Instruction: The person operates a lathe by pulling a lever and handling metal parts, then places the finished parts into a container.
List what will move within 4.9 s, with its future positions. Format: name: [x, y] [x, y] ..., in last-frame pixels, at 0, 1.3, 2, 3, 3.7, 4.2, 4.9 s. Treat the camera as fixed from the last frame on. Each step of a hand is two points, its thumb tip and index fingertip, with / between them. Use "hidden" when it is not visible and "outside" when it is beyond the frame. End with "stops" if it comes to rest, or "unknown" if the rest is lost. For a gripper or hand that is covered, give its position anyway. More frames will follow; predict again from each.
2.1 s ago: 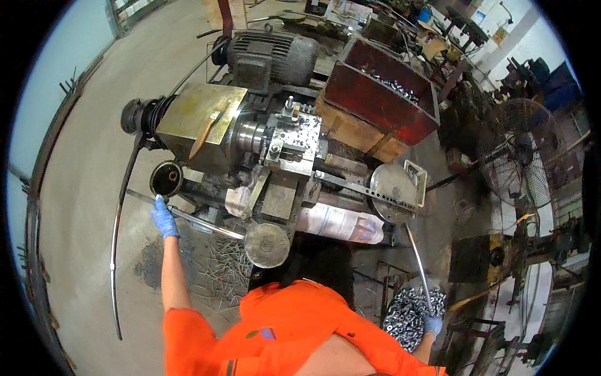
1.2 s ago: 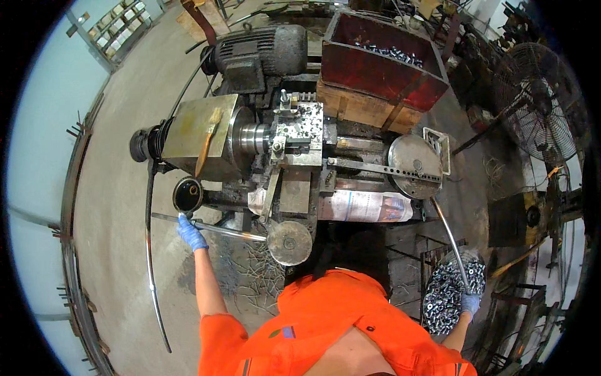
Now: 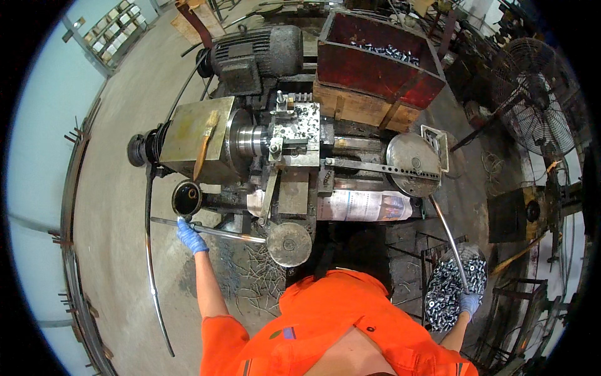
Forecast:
steel carriage feed lever: [451, 241] [465, 169] [472, 168] stops
long collet clamping lever: [149, 256] [149, 256] [149, 256] [147, 258] [165, 249] [161, 238] [151, 189]
small shiny metal part: [267, 142] [267, 142] [267, 142] [269, 136] [266, 139] [328, 87] hidden
left hand: [179, 217]/[189, 217] [184, 218]/[198, 218] [230, 223]/[227, 227] [145, 239]/[142, 238] [168, 250]/[168, 262] [168, 242]/[168, 244] [164, 236]/[170, 242]
right hand: [464, 292]/[469, 298] [468, 172]/[476, 163] [440, 215]/[448, 214] [258, 150]/[267, 138] [249, 157]/[266, 145] [308, 92]/[332, 93] [401, 227]/[404, 225]

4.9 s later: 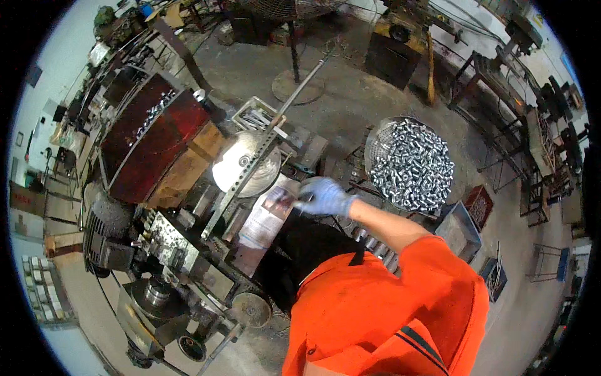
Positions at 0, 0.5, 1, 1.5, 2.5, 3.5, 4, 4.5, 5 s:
long collet clamping lever: [171, 368] [171, 368] [171, 368] [171, 368] [171, 368] [171, 368] outside outside outside
small shiny metal part: hidden [383, 152] [372, 147] [226, 296] [229, 295] [195, 320] [162, 281] stops
left hand: outside outside outside [218, 296]/[227, 280] [220, 301]/[231, 288] [204, 326]/[209, 318] outside outside outside
right hand: [298, 205]/[302, 197] [381, 151]/[389, 146] [368, 149]/[377, 147] [252, 317]/[239, 305] [251, 317]/[241, 305] [221, 321]/[208, 311] [174, 288]/[173, 268] [175, 291]/[173, 272] [172, 293]/[175, 271]

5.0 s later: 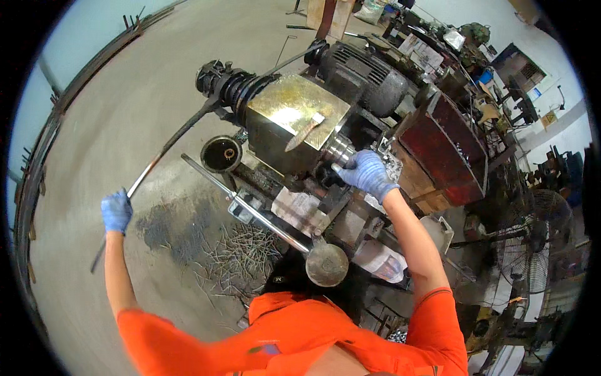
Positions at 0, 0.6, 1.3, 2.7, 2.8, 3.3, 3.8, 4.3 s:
long collet clamping lever: [139, 181] [141, 167] [147, 194] stops
wooden-handled brush: [304, 133] [304, 133] [310, 124] [337, 177] [338, 173] [308, 121] [308, 131] [308, 131]
left hand: [128, 200]/[126, 198] [132, 185]/[127, 182] [303, 140]/[293, 111] [337, 184]/[337, 175] [332, 182]/[334, 171] [295, 140]/[290, 121] [231, 209]/[226, 208] [225, 198]/[221, 191]
right hand: [336, 169]/[354, 174] [403, 332]/[416, 313] [388, 308]/[402, 306] [393, 298]/[401, 299] [395, 297]/[402, 299] [400, 292]/[407, 295] [409, 290]/[416, 295] [447, 277]/[452, 279]

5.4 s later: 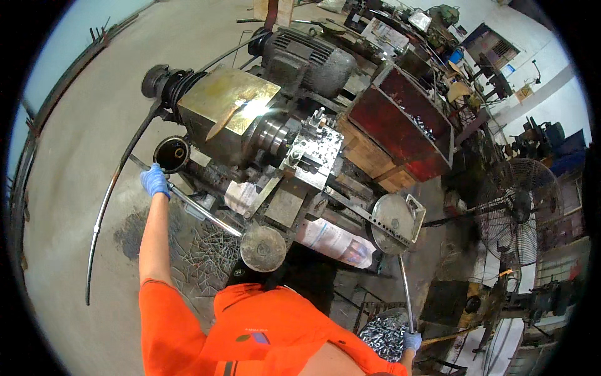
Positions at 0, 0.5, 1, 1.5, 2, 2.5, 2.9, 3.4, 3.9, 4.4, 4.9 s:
right hand: [408, 332]/[412, 335] [404, 335]/[410, 338] [404, 335]/[409, 338] [402, 336]/[409, 338] [400, 337]/[407, 340] [401, 337]/[405, 341] [400, 338]/[406, 341] [398, 338]/[405, 341] [397, 339]/[404, 343] stops

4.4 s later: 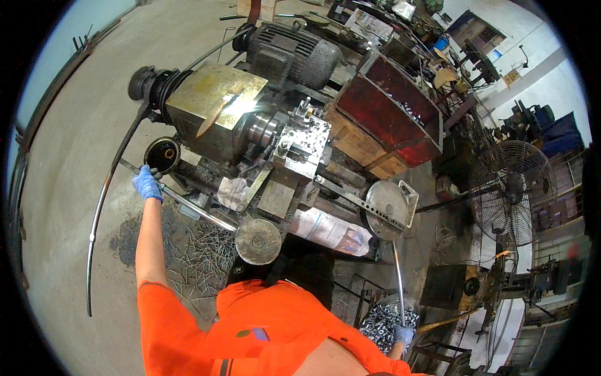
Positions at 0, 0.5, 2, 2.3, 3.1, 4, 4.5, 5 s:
steel carriage feed lever: [399, 280] [398, 280] [397, 280] [397, 281] [413, 274] [432, 238] stops
left hand: [146, 164]/[147, 165] [146, 164]/[147, 166] [144, 164]/[146, 165] [145, 164]/[146, 165] [143, 166]/[146, 168] [184, 196]/[178, 191] [191, 204]/[187, 204] [166, 198]/[160, 195]
right hand: [397, 326]/[408, 329] [395, 326]/[406, 329] [396, 329]/[400, 332] [393, 328]/[401, 333] [408, 273]/[414, 276] [378, 266]/[384, 267] [376, 262]/[382, 262] [338, 180]/[345, 173]

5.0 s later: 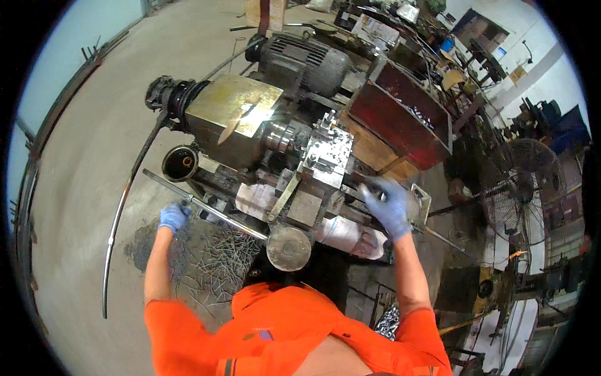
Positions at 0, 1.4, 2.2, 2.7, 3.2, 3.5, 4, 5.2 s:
long collet clamping lever: [117, 214] [146, 196] [157, 149] [155, 161] [139, 194] [143, 220] stops
small shiny metal part: [295, 144] [365, 139] hidden hidden hidden hidden hidden hidden
small shiny metal part: hidden hidden hidden [422, 302] [414, 302] [412, 285] [338, 224] [300, 163]
left hand: [187, 208]/[181, 205] [154, 188]/[152, 192] [150, 182]/[151, 189] [153, 183]/[151, 185] [147, 190]/[142, 192] [215, 186]/[212, 174] [337, 216]/[343, 224] [218, 189]/[216, 181]
right hand: [363, 190]/[368, 182] [358, 135]/[370, 145] [430, 285]/[427, 286] [424, 303]/[424, 307] [415, 301]/[420, 304] [409, 282]/[410, 285] [329, 242]/[335, 230] [295, 196]/[306, 185]

